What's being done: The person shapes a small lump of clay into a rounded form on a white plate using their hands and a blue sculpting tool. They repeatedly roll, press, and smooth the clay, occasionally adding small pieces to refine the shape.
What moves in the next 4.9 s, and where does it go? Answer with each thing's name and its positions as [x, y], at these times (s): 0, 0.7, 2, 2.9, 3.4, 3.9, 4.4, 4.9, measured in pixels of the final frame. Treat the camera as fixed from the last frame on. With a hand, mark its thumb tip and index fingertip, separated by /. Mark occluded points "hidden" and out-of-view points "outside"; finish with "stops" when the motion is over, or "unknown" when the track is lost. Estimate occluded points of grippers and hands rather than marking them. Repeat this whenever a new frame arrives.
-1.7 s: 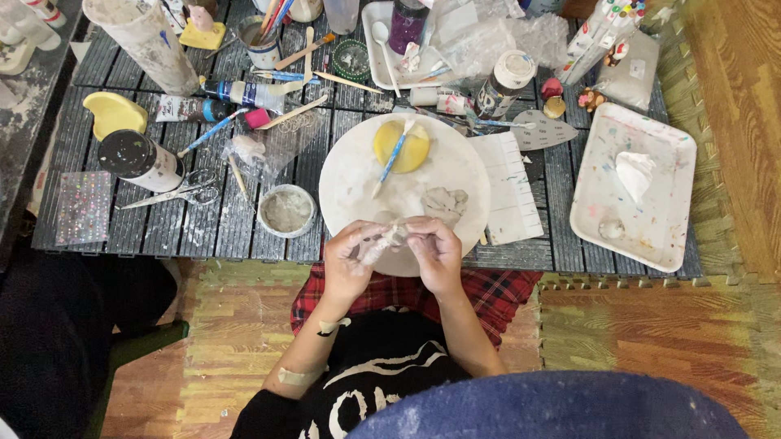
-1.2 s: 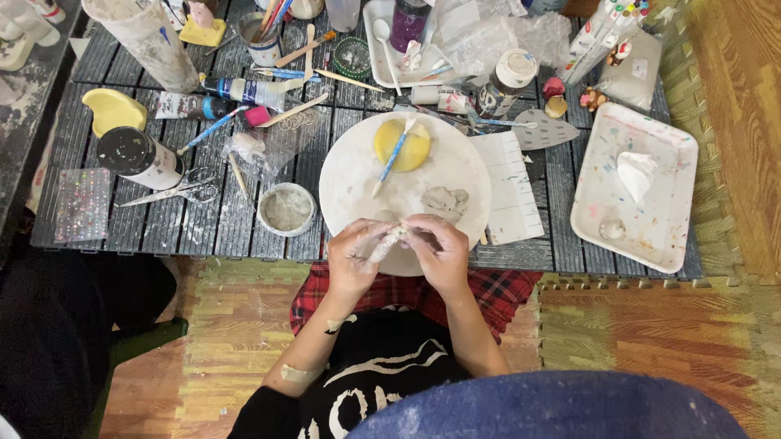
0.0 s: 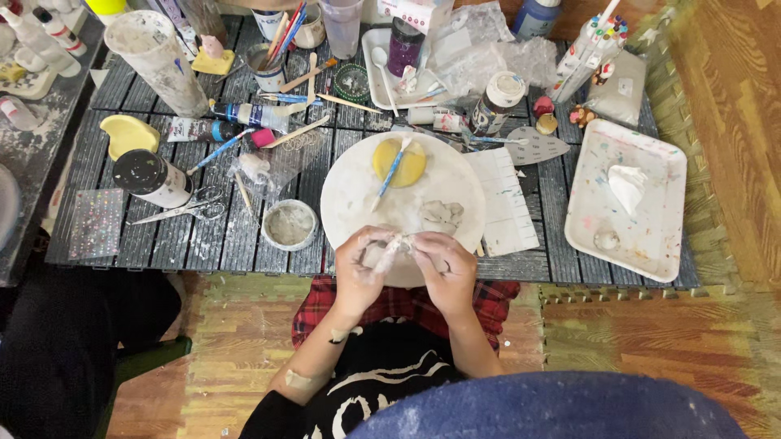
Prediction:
small piece of grey clay: [405, 243] [435, 235] [464, 219] [441, 225] [446, 229] [439, 227] stops
left hand: [396, 245]/[395, 234] [409, 265]/[414, 248] [391, 240]/[390, 221] [430, 251]/[435, 226] [423, 248]/[403, 210] [431, 249]/[430, 224] [431, 248]/[428, 219] [430, 252]/[432, 225]
right hand: [416, 252]/[421, 245] [437, 243]/[437, 228] [460, 225]/[461, 208] [437, 234]/[436, 219] [433, 235]/[434, 225] [435, 234]/[429, 222] [440, 233]/[429, 228] [443, 230]/[431, 220]

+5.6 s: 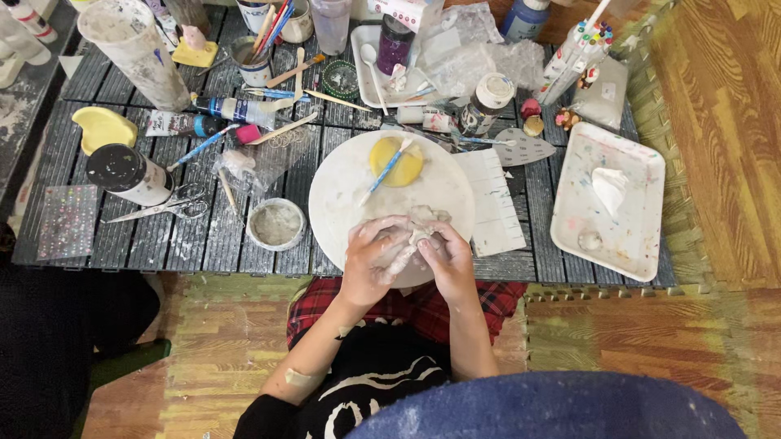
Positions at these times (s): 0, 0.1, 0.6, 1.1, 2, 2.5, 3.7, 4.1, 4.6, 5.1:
small piece of grey clay: [421, 232] [420, 233] [419, 232] [415, 234] [415, 237] [425, 230] [411, 239] [422, 229] [437, 225] [459, 215]
left hand: [408, 252]/[408, 234] [410, 252]/[410, 235] [409, 254]/[406, 232] [402, 250]/[403, 234] [402, 252]/[400, 240] [400, 254]/[388, 227] [394, 245]/[397, 227] [410, 264]/[412, 234] [375, 247]/[365, 223] [364, 240]/[353, 220]
right hand: [422, 243]/[421, 226] [421, 243]/[420, 227] [420, 241]/[417, 231] [418, 245]/[418, 240] [415, 246]/[415, 228] [426, 238]/[425, 224] [422, 242]/[420, 232] [418, 243]/[430, 210] [433, 231]/[429, 209] [464, 227]/[460, 206]

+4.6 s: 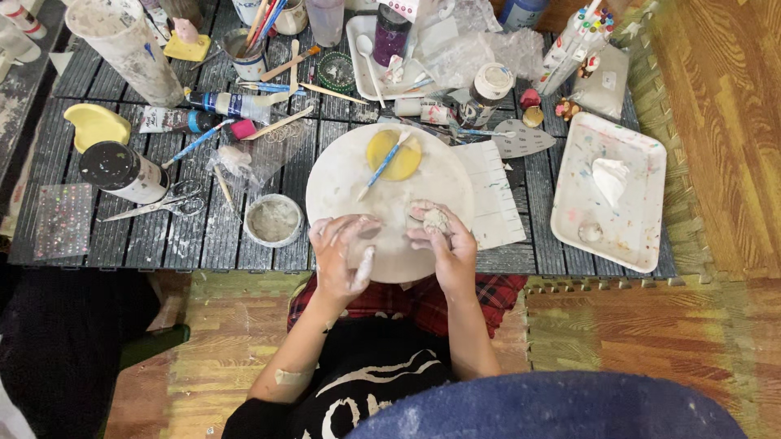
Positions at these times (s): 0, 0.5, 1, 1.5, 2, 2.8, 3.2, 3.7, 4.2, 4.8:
small piece of grey clay: [434, 221] [457, 211] [463, 216] [444, 218] [442, 215] [444, 215] [443, 216] [446, 225] stops
right hand: [431, 226]/[427, 205] [463, 223]/[457, 201] [465, 215]/[459, 198] [451, 216]/[442, 197] [448, 213]/[440, 192] [442, 216]/[438, 205] [449, 213]/[433, 207] [455, 227]/[440, 223] [443, 230]/[442, 209] [460, 223]/[443, 218]

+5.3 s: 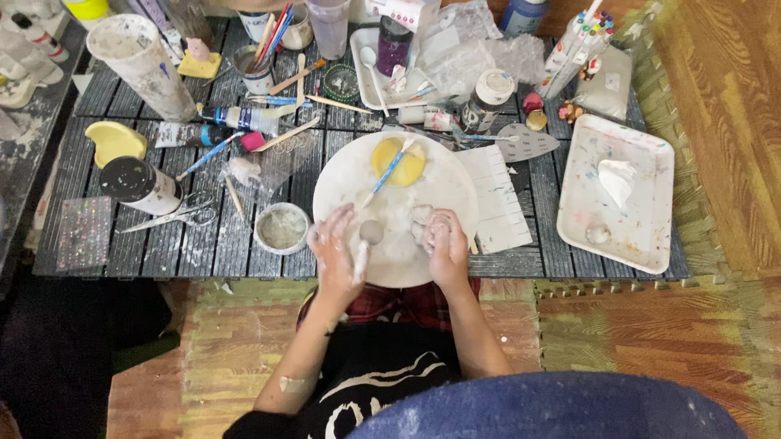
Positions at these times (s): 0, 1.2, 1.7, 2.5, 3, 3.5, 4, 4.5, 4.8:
small piece of grey clay: [438, 224] [469, 215] [467, 225] [421, 218] [433, 215] [453, 204] [449, 210] [441, 181] [403, 193]
large rough lump of grey clay: [421, 222] [435, 224] [456, 205] [439, 184] stops
left hand: [367, 239]/[349, 210] [419, 248]/[436, 212] [432, 222]/[456, 182] [344, 214]/[342, 192] [388, 250]/[359, 194] [389, 260]/[360, 194] [392, 261]/[361, 196] [399, 243]/[376, 181] [388, 202]/[388, 180]
right hand: [436, 221]/[426, 221] [478, 208]/[471, 203] [481, 218]/[468, 219] [408, 213]/[406, 206] [431, 208]/[426, 205] [439, 202]/[449, 185] [437, 210]/[437, 192] [434, 184]/[439, 168] [401, 203]/[398, 188]

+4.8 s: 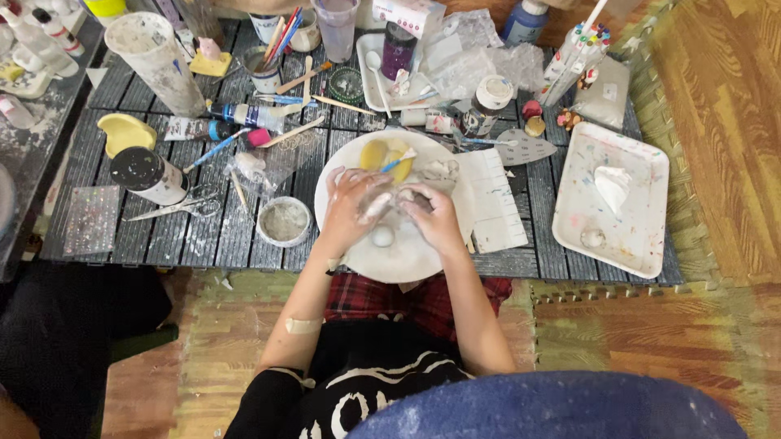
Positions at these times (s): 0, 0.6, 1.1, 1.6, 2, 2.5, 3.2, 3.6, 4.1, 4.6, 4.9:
left hand: [391, 203]/[392, 182] [388, 212]/[392, 188] [389, 214]/[386, 180] [384, 207]/[385, 184] [381, 200]/[380, 181] [382, 210]/[385, 188] [389, 213]/[387, 195] [388, 212]/[386, 193] [376, 201]/[377, 183] [387, 213]/[386, 181] [386, 211]/[386, 190]
right hand: [404, 205]/[402, 190] [397, 211]/[403, 186] [392, 222]/[391, 188] [397, 212]/[398, 189] [398, 196]/[402, 173] [402, 205]/[408, 182] [396, 213]/[395, 190] [402, 207]/[402, 186] [396, 204]/[409, 185] [394, 212]/[393, 186] [397, 210]/[398, 189]

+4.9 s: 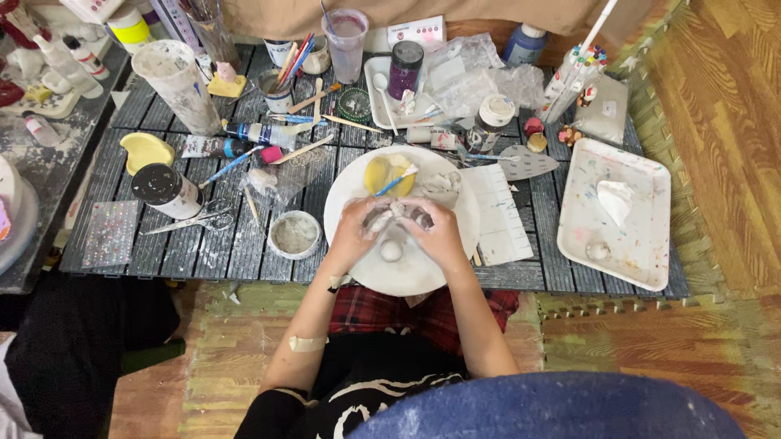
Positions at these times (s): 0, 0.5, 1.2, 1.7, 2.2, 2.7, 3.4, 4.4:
small piece of grey clay: [398, 209] [402, 211] [402, 217] [405, 218] [397, 219] [397, 226] [399, 224] [401, 216]
left hand: [390, 221]/[391, 201] [395, 225]/[391, 201] [400, 229]/[401, 207] [401, 230]/[402, 209] [396, 230]/[391, 212] [398, 235]/[392, 217] [399, 233]/[385, 214] [396, 224]/[386, 210]
right hand: [401, 219]/[402, 199] [409, 216]/[402, 202] [402, 222]/[400, 213] [406, 224]/[402, 212] [394, 234]/[397, 207] [395, 234]/[404, 218] [408, 220]/[404, 215] [408, 222]/[408, 206]

